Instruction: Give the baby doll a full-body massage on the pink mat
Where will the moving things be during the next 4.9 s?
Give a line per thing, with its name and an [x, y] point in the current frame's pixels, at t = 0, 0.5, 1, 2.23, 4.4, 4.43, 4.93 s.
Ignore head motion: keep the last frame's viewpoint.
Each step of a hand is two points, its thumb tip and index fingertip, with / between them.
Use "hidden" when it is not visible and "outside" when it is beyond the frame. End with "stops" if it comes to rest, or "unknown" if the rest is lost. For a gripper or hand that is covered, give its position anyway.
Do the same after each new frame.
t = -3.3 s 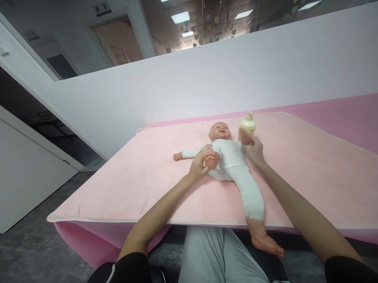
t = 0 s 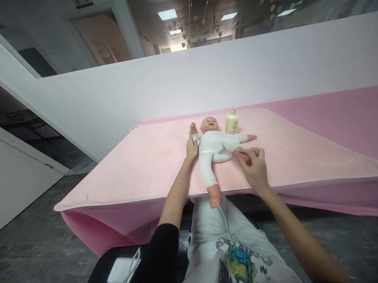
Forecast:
left hand: [197, 141]/[189, 131] [190, 141]/[181, 137] [191, 141]/[180, 133] [188, 141]/[181, 139] [196, 142]/[195, 134] [196, 142]/[197, 135] unknown
right hand: [239, 155]/[238, 152] [248, 185]/[250, 181] [239, 165]/[241, 160] [246, 180]/[248, 175] [238, 160]/[237, 154] [235, 156]/[234, 150] [237, 152]/[236, 147]

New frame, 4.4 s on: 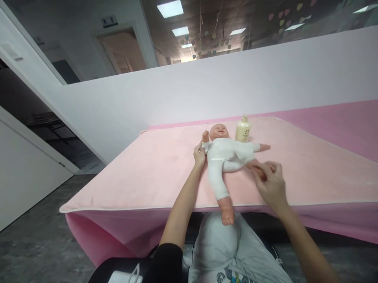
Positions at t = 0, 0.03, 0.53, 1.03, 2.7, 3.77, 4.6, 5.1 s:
right hand: [253, 171]/[251, 165] [249, 166]/[248, 160] [251, 163]/[249, 156] [264, 188]/[263, 181] [260, 187]/[259, 183] [259, 195]/[256, 187] [236, 156]/[235, 152] [263, 196]/[261, 190]

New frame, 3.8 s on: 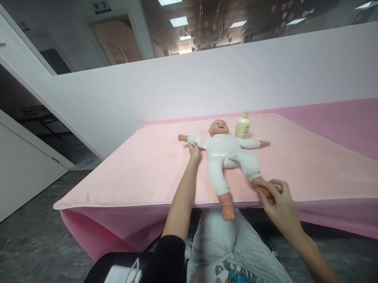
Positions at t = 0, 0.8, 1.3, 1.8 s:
left hand: [196, 142]/[193, 139] [208, 145]/[212, 136] [199, 142]/[194, 135] unknown
right hand: [259, 191]/[257, 183] [237, 152]/[235, 148] [262, 192]/[261, 186] [240, 155]/[238, 151]

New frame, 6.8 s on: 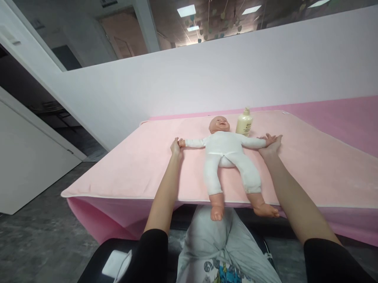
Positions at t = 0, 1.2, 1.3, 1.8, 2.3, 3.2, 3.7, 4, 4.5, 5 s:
left hand: [177, 138]/[179, 137] [179, 139]/[180, 138] [181, 139]/[180, 138] [187, 139]/[182, 137] [180, 138]/[182, 139] [188, 139]/[184, 138] [186, 138]/[184, 138] [180, 136]/[184, 139] [170, 137]/[183, 138] [188, 138]/[184, 136]
right hand: [283, 136]/[268, 135] [276, 130]/[265, 134] [270, 130]/[263, 134] [260, 131]/[263, 137] [271, 130]/[263, 134] [259, 132]/[262, 137] [259, 131]/[262, 136] [272, 130]/[262, 134] [284, 131]/[265, 133] [260, 132]/[262, 137]

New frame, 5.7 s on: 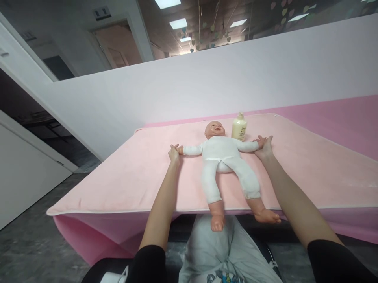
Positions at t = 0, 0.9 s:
right hand: [271, 135]/[259, 136] [273, 139]/[273, 140]

